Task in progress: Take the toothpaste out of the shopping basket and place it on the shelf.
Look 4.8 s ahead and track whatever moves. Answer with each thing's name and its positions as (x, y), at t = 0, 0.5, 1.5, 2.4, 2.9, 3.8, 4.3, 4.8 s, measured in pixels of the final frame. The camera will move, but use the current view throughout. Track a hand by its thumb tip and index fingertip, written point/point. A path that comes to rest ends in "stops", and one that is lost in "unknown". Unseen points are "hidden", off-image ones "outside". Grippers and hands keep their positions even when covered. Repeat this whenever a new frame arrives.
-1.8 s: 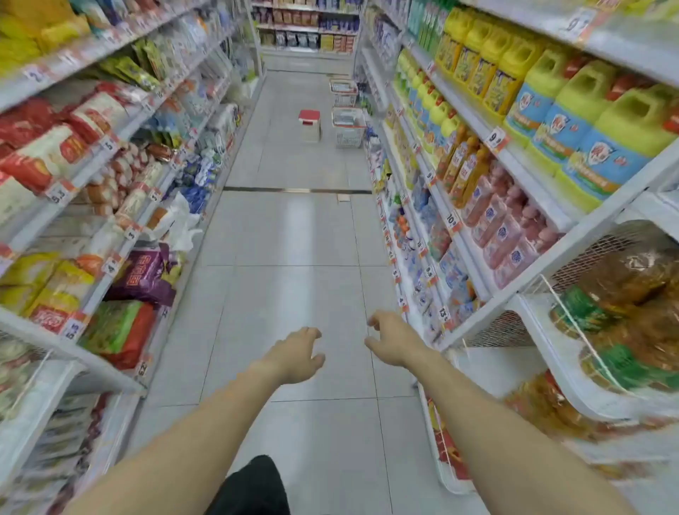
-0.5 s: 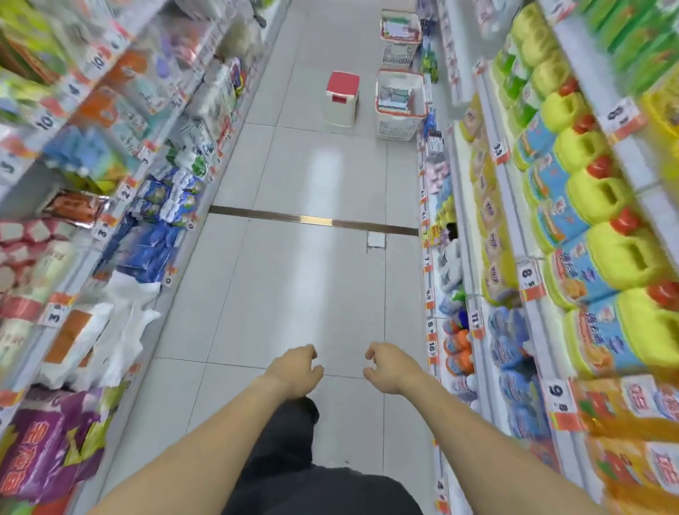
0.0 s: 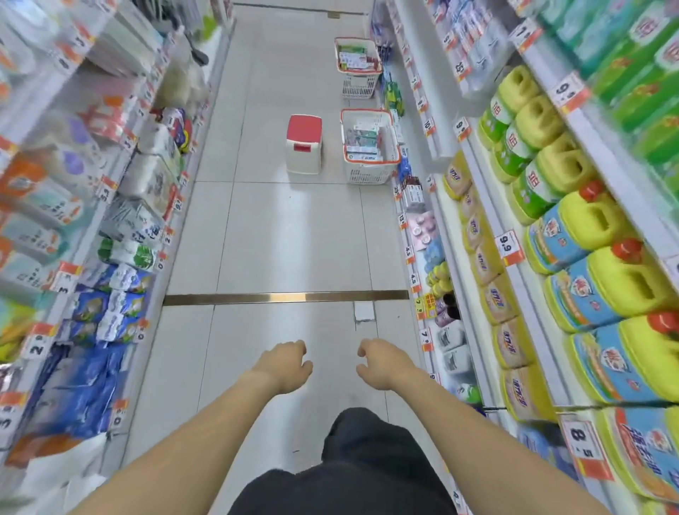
white toothpaste box with green seal: hidden hidden hidden hidden (364, 113) (364, 113) (360, 135) (358, 135)
left hand: (307, 360)/(301, 350) (299, 196)/(294, 199) (252, 37)/(249, 46) outside outside/(346, 0) (383, 37)/(379, 39) (363, 133)/(370, 136) (363, 130)/(364, 134)
right hand: (361, 364)/(362, 351) (344, 194)/(344, 195) (283, 44)/(287, 52) (304, 8)/(305, 14) (347, 13)/(344, 8) (373, 49)/(371, 51) (364, 135)/(365, 131) (357, 125)/(366, 140)

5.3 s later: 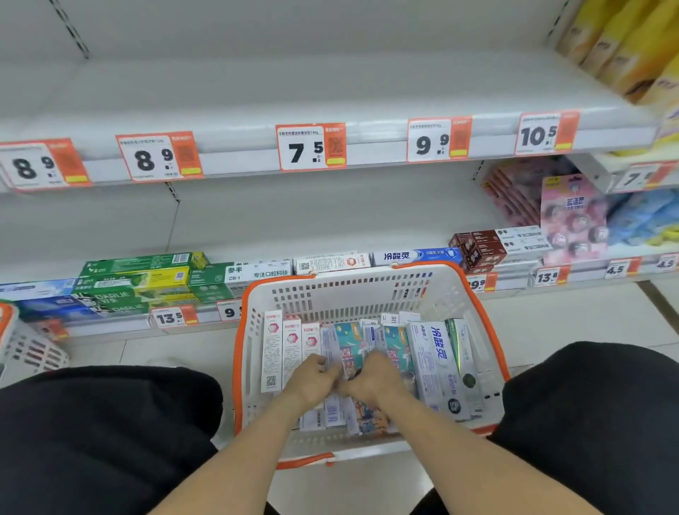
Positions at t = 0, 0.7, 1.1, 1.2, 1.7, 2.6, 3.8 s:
white toothpaste box with green seal: (352, 366) (354, 359) (345, 364) (348, 364) (358, 357) (382, 278) (561, 83)
white toothpaste box with green seal: (397, 356) (397, 356) (380, 371) (383, 373) (416, 360) (431, 256) (573, 13)
left hand: (343, 361)/(330, 362) (368, 349)/(360, 344) (368, 348)/(352, 349) (367, 345)/(345, 347) (363, 342)/(367, 347) (407, 263)/(402, 255) (527, 92)/(514, 77)
right hand: (332, 390)/(358, 375) (375, 388)/(416, 334) (382, 385)/(401, 347) (378, 386)/(405, 349) (415, 349)/(405, 334) (438, 246)/(424, 222) (592, 38)/outside

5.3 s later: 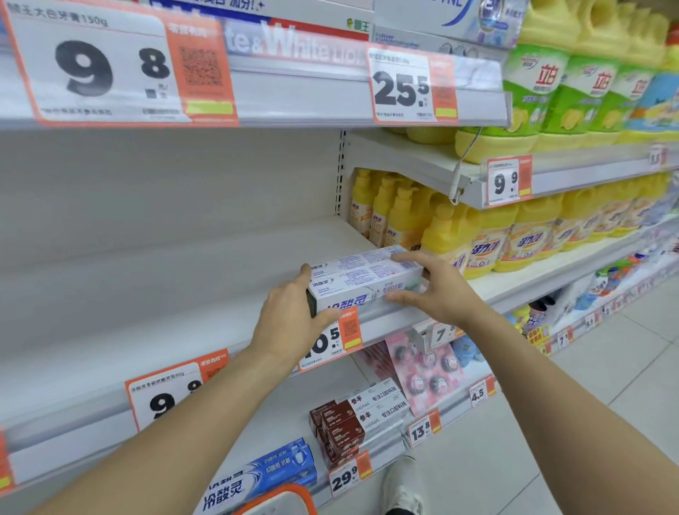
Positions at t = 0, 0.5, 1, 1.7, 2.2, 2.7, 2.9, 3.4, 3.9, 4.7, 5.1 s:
white toothpaste box with green seal: (356, 263) (360, 262) (345, 272) stops
white toothpaste box with green seal: hidden hidden hidden outside outside outside outside outside outside (302, 241) (315, 227)
white toothpaste box with blue seal: outside outside outside outside outside outside outside outside outside (247, 312) (265, 316)
left hand: (342, 305)/(306, 254) (345, 303)/(317, 271) (322, 310)/(304, 272) outside outside outside outside outside outside (197, 286)/(179, 313) (231, 312)/(209, 328)
right hand: (384, 297)/(390, 258) (395, 295)/(398, 251) (400, 293)/(407, 269) outside outside outside outside outside outside (321, 256)/(323, 215) (339, 231)/(325, 201)

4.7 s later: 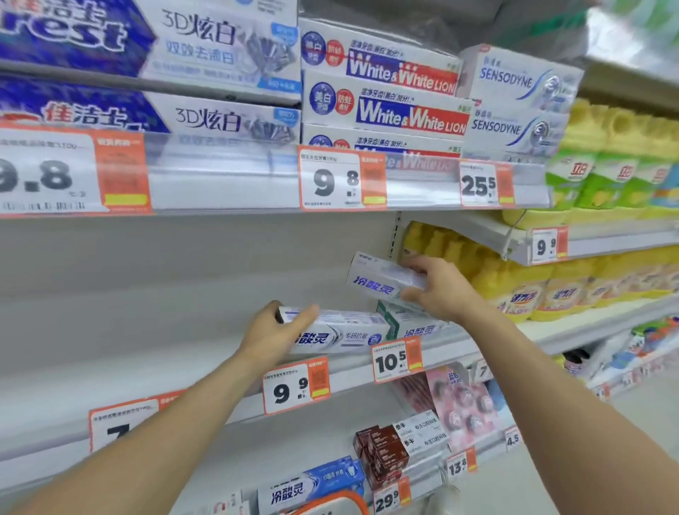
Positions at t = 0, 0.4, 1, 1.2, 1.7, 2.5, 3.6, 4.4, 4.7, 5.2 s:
white toothpaste box with green seal: (387, 279) (388, 269) (394, 295) (387, 295) (392, 294) (404, 290) (414, 290) stops
white toothpaste box with blue seal: (334, 330) (346, 334) (348, 334) (347, 334) (348, 334) (346, 334) (338, 347) stops
left hand: (318, 306)/(296, 325) (334, 327)/(313, 339) (334, 327)/(318, 337) (333, 327)/(317, 338) (334, 328)/(316, 341) (329, 328)/(311, 338) outside outside outside outside
right hand: (400, 292)/(401, 261) (408, 273)/(397, 249) (408, 295)/(408, 278) (414, 295)/(412, 286) (396, 300)/(398, 286) (397, 300)/(415, 288) outside outside outside outside

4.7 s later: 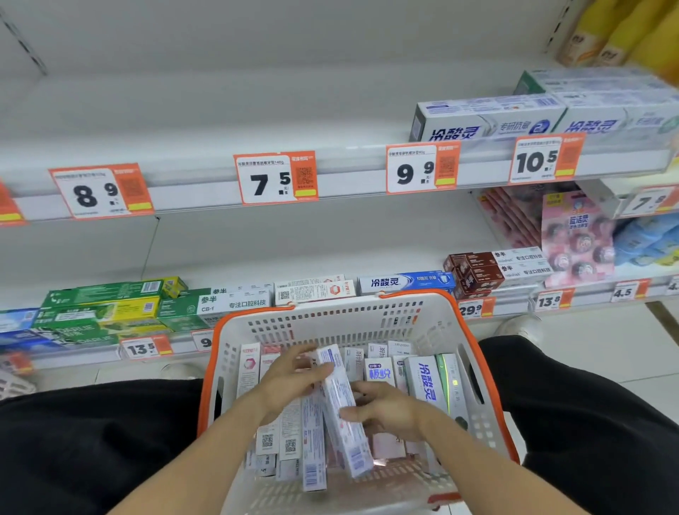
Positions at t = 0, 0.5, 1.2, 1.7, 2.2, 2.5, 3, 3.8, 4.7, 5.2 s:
white toothpaste box with blue seal: (344, 410) (352, 393) (376, 397) (382, 390) (386, 339) (393, 311) (485, 53) (466, 105) (475, 96) (475, 96)
white toothpaste box with blue seal: (313, 441) (313, 441) (320, 423) (325, 428) (361, 378) (386, 365) (439, 136) (352, 52) (456, 68) (476, 68)
left hand: (334, 370)/(323, 346) (348, 361)/(346, 361) (330, 418)/(337, 375) (313, 422)/(315, 388) (338, 327)/(332, 342) (362, 296)/(361, 293) (365, 133)/(365, 135) (293, 51)/(294, 76) (432, 91)/(387, 66) (437, 93)/(421, 72)
right hand: (339, 416)/(333, 396) (345, 396)/(345, 382) (367, 403)/(384, 386) (372, 389)/(386, 377) (392, 338)/(384, 319) (403, 330)/(385, 289) (505, 99)/(517, 44) (481, 91)/(474, 74) (543, 87)/(568, 54) (529, 90)/(536, 55)

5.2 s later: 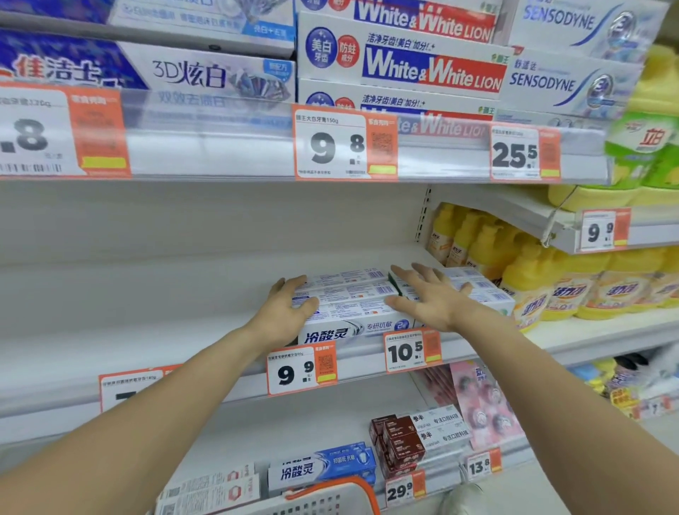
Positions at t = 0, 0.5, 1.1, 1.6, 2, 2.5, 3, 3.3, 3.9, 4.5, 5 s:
left hand: (314, 297)/(304, 276) (315, 295)/(302, 275) (317, 296)/(305, 277) (317, 292)/(305, 275) (315, 293)/(305, 274) (294, 393)/(300, 393) outside outside outside outside (207, 497)/(214, 462)
right hand: (386, 294)/(391, 264) (383, 294)/(385, 274) (378, 298)/(377, 275) (380, 300)/(383, 274) (380, 298)/(386, 275) (363, 411)/(362, 406) outside outside outside outside outside/(243, 462)

